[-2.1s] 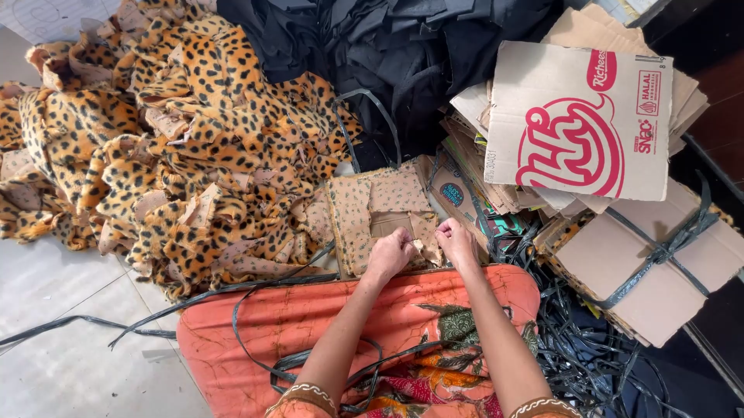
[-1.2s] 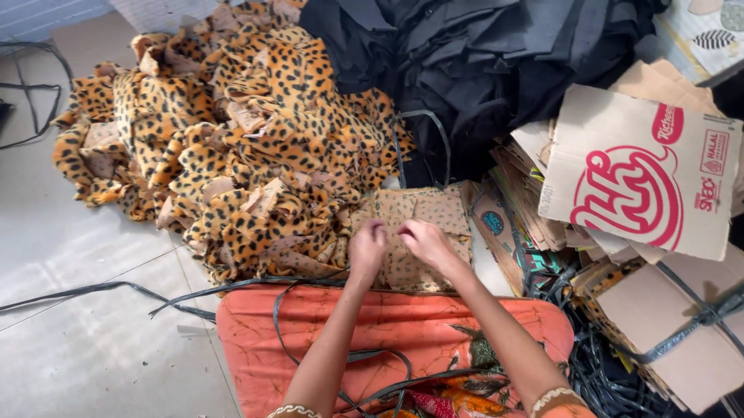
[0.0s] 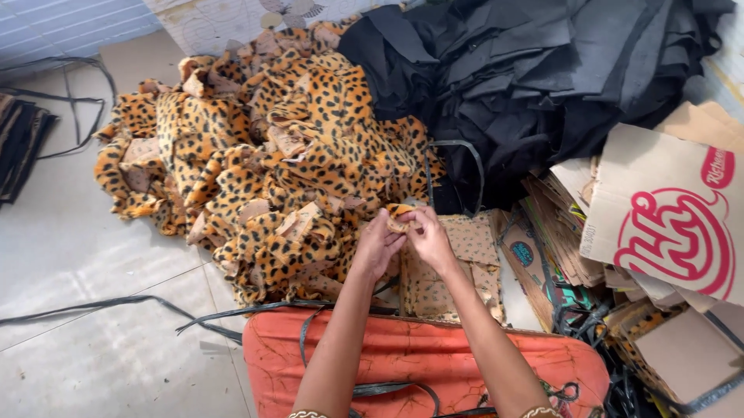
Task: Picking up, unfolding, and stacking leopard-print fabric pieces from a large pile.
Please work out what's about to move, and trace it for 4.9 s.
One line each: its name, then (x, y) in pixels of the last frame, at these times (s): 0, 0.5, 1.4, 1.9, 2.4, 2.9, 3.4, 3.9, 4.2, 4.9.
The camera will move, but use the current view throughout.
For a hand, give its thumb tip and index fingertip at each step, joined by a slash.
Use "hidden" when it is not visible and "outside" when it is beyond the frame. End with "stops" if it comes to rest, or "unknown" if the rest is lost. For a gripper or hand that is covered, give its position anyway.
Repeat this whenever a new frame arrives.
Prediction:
short leopard-print fabric piece: (399, 217) (455, 258) (453, 267) (448, 272) (448, 272) hidden hidden hidden hidden hidden
tapered leopard-print strip with tan back: hidden hidden hidden hidden (349, 250) (384, 254) (388, 257) (344, 241) (316, 265) (350, 249)
leopard-print fabric piece with tan back: (299, 221) (299, 221) (299, 221) (299, 221) (299, 221) (299, 221) (299, 221) (299, 221) (289, 219) (437, 235)
left hand: (385, 208)/(392, 211) (441, 262)/(440, 256) (445, 272)/(441, 270) (337, 248)/(328, 239) (334, 242)/(323, 248) (365, 236)/(376, 243) (360, 248)/(353, 239) (335, 252)/(323, 235) (303, 260)/(312, 257) (411, 243)/(404, 236)
right hand: (407, 229)/(400, 219) (466, 252)/(469, 237) (459, 270)/(460, 268) (362, 260)/(370, 236) (364, 249)/(365, 242) (396, 265)/(386, 263) (431, 293)/(425, 291) (350, 265)/(345, 264) (294, 226)/(307, 216) (455, 245)/(461, 229)

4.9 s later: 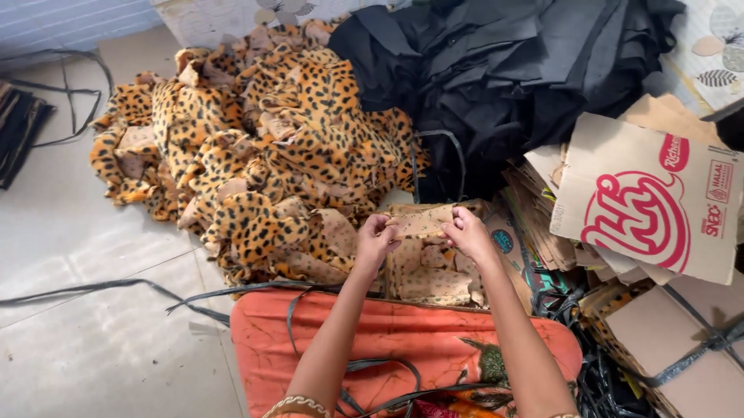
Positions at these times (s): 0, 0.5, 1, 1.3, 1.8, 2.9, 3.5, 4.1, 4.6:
leopard-print fabric piece with tan back: (421, 221) (437, 221) (444, 213) (456, 212) (426, 219) (424, 231) (431, 226) stops
long leopard-print fabric piece: hidden hidden hidden hidden hidden hidden (321, 214) (328, 202) (398, 237)
left hand: (395, 227)/(390, 221) (415, 228)/(413, 223) (448, 221)/(437, 202) (447, 229)/(446, 218) (400, 221)/(392, 214) (405, 253)/(385, 234) (327, 227)/(326, 226) (324, 207)/(349, 203) (386, 222)/(383, 217)
right hand: (437, 228)/(443, 214) (459, 226)/(464, 221) (448, 232)/(447, 205) (474, 198)/(478, 195) (442, 216)/(448, 218) (444, 239)/(451, 235) (334, 205)/(322, 198) (356, 220)/(356, 206) (420, 263)/(420, 246)

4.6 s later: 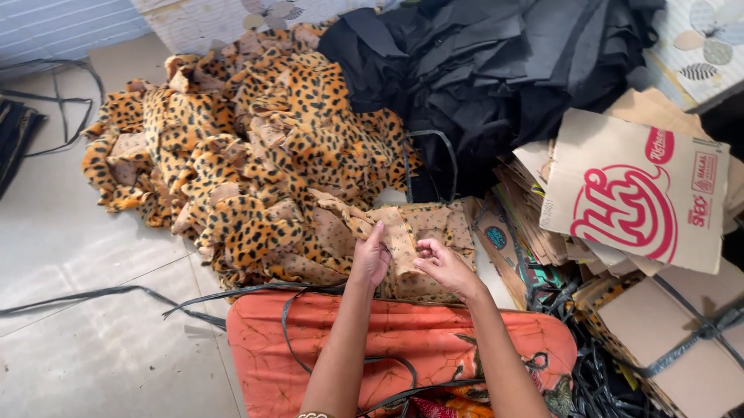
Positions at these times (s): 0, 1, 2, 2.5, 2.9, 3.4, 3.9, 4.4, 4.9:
long leopard-print fabric piece: (393, 236) (442, 234) (447, 274) (449, 265) (438, 271) (448, 266) stops
narrow leopard-print fabric strip: hidden hidden hidden hidden hidden hidden (303, 194) (377, 228) (425, 232)
left hand: (381, 222)/(378, 217) (425, 232)/(415, 226) (415, 281)/(416, 271) (415, 288)/(412, 275) (408, 280)/(408, 268) (372, 237)/(369, 237) (302, 220)/(307, 216) (370, 221)/(360, 208) (432, 242)/(427, 239)
right hand: (416, 261)/(416, 245) (470, 243)/(470, 242) (467, 256)/(465, 254) (461, 242)/(462, 234) (444, 250)/(445, 241) (379, 222)/(375, 217) (309, 209)/(316, 206) (383, 263)/(377, 247) (429, 238)/(433, 217)

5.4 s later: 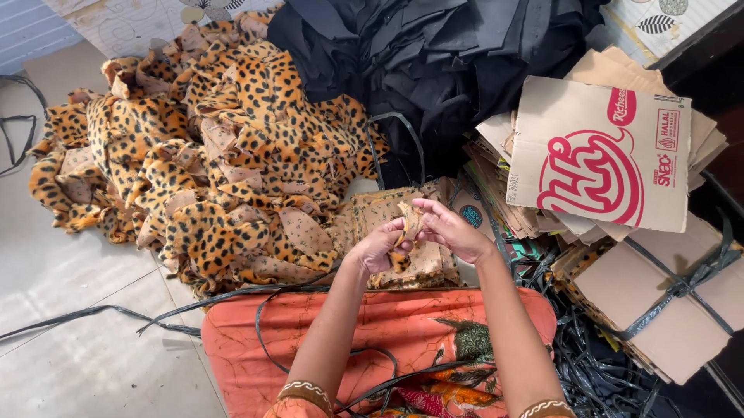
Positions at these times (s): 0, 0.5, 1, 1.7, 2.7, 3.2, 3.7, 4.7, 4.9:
narrow leopard-print fabric strip: (408, 224) (410, 228) (406, 225) (382, 227) hidden hidden hidden hidden hidden
thin leopard-print fabric scrap: hidden hidden hidden hidden (386, 205) (414, 235) (404, 226) (392, 230) (392, 230)
left hand: (414, 235)/(414, 226) (393, 260)/(387, 255) (394, 258)/(388, 250) (392, 249)/(370, 224) (361, 215)/(363, 204) (411, 268)/(412, 268) (417, 273)/(414, 243) (271, 217)/(281, 214) (265, 216)/(281, 211)
right hand: (423, 218)/(413, 203) (427, 200)/(425, 190) (421, 195)/(420, 181) (381, 216)/(376, 206) (421, 203)/(426, 185) (419, 221)/(420, 211) (424, 216)/(419, 209) (287, 206)/(271, 199) (287, 201)/(279, 203)

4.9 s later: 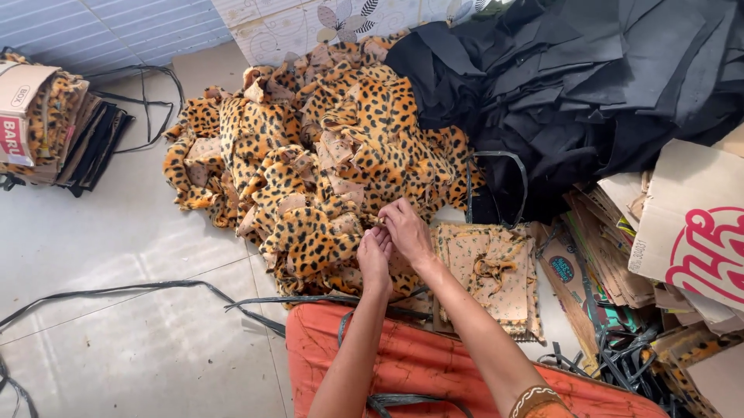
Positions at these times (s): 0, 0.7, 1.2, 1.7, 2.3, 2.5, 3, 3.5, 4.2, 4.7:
tapered leopard-print strip with tan back: (393, 245) (393, 245) (393, 245) (393, 245) (393, 245) (393, 245) (386, 228) (447, 242) (500, 228) (503, 225)
small leopard-print fabric piece: (379, 223) (440, 234) (486, 270) (488, 266) (488, 266) (488, 266) (488, 266) (488, 266) (488, 266) hidden
left hand: (368, 229)/(378, 226) (427, 232)/(425, 219) (481, 275)/(470, 266) (489, 306)/(480, 259) (489, 312)/(478, 261) (486, 285)/(465, 245) (371, 236)/(377, 226) (422, 222)/(418, 211) (442, 233)/(447, 234) (484, 269)/(479, 238)
right hand: (387, 218)/(380, 218) (451, 242)/(454, 221) (496, 260)/(497, 252) (479, 272)/(482, 246) (475, 275)/(476, 248) (478, 265)/(482, 238) (389, 243)/(395, 245) (465, 281)/(467, 258) (523, 241)/(522, 239) (481, 250)/(493, 228)

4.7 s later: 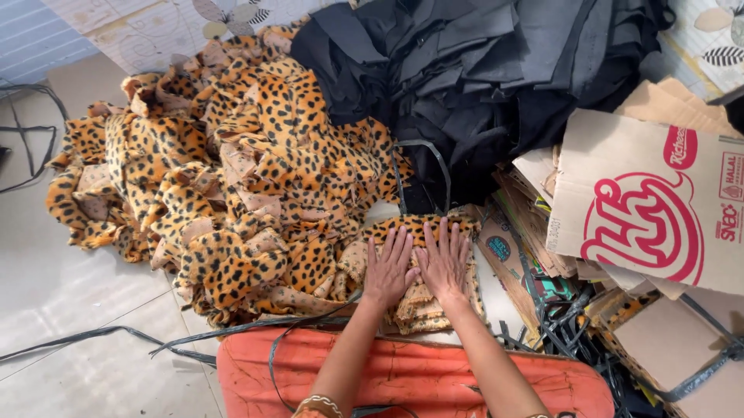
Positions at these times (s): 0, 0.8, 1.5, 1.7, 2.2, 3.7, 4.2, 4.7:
wide leopard-print fabric piece: (366, 174) (356, 176) (386, 216) (415, 238) (432, 248) (424, 232) (430, 245) (430, 245)
left hand: (420, 267)/(411, 235) (356, 195)/(358, 189) (366, 203)/(359, 200) (384, 236)/(377, 232) (395, 254)/(398, 252) (419, 256)/(412, 225) (363, 211)/(356, 200) (358, 194)/(362, 190)
right hand: (416, 247)/(425, 222) (379, 166)/(378, 158) (401, 213)/(410, 208) (441, 232)/(449, 226) (454, 243)/(454, 231) (421, 241)/(437, 219) (385, 195)/(384, 190) (378, 172)/(384, 168)

